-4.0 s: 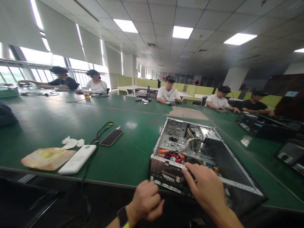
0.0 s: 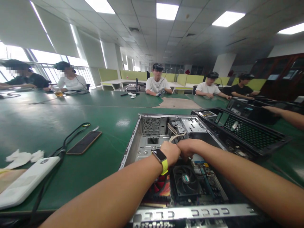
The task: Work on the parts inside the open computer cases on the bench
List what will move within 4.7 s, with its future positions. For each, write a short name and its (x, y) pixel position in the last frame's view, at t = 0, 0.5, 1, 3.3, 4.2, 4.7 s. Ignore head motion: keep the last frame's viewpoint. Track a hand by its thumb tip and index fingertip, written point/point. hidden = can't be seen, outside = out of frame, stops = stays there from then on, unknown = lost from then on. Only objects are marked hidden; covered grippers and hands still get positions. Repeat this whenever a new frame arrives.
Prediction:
silver computer case with red graphics card: (176, 168) (176, 168) (166, 135) (155, 91) stops
black computer case with mesh panel: (235, 133) (235, 133) (235, 133) (220, 133) (166, 145) (160, 138)
left hand: (174, 159)/(175, 157) (179, 163)/(175, 156) (164, 159)/(163, 148) (164, 150)/(163, 142) (166, 124)/(159, 119) (166, 120)/(159, 118)
right hand: (186, 169)/(187, 161) (188, 179)/(188, 177) (169, 151)/(173, 149) (200, 124)/(206, 129) (173, 118)/(178, 118) (171, 111)/(178, 119)

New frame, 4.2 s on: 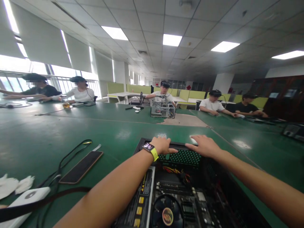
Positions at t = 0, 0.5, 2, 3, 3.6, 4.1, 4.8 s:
black computer case with mesh panel: (185, 187) (175, 175) (179, 183) (188, 172) (183, 154) (180, 144) (182, 154)
green RAM stick: hidden hidden hidden hidden (176, 170) (176, 170) (174, 178)
left hand: (179, 151)/(169, 143) (178, 145)/(168, 140) (178, 198)/(163, 186) (180, 142)/(162, 144) unknown
right hand: (186, 144)/(191, 142) (183, 133)/(190, 143) (176, 194)/(188, 189) outside outside (186, 220)/(182, 211) (175, 184)/(177, 177)

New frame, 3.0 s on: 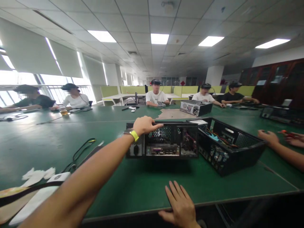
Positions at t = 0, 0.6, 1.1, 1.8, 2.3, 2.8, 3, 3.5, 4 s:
black computer case with mesh panel: (162, 139) (161, 132) (160, 126) (160, 132) (161, 132) (159, 150) (160, 147) (160, 149) (161, 150)
green RAM stick: hidden (166, 150) (166, 150) (165, 156) (172, 189) (179, 132) (183, 140) (182, 143) (183, 147)
right hand: (160, 212)/(167, 188) (169, 202)/(166, 188) (170, 176)/(169, 174) (166, 160)/(167, 156) (174, 192)/(171, 187) (181, 129)/(182, 133) (181, 140)/(182, 145) (182, 143)/(182, 147) (181, 136)/(179, 138)

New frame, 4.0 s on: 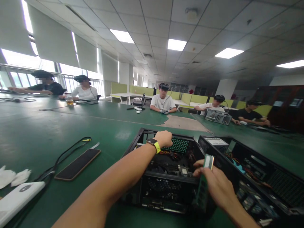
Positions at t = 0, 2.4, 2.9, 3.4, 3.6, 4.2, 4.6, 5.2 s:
black computer case with mesh panel: (166, 171) (166, 172) (166, 172) (171, 173) (172, 172) (164, 126) (163, 111) (165, 114)
right hand: (203, 164)/(196, 164) (176, 168)/(174, 164) (176, 171)/(175, 165) (155, 183)/(170, 180) (156, 183)/(170, 179) (159, 129)/(165, 129) (161, 117)/(168, 118) unknown

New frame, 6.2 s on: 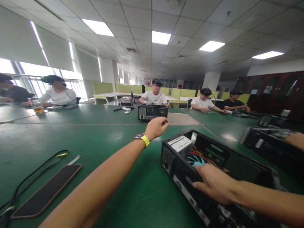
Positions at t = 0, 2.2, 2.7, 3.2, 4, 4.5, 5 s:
silver computer case with red graphics card: (273, 147) (273, 147) (273, 147) (208, 135) (217, 137) (187, 162) (186, 172)
black computer case with blue fan: (214, 177) (176, 177) (159, 137) (154, 109) stops
left hand: (167, 125)/(167, 125) (174, 161)/(177, 160) (167, 127)/(166, 127) (161, 128)/(160, 131) (195, 136)/(194, 136) (165, 162)/(156, 161) (171, 173)/(174, 171)

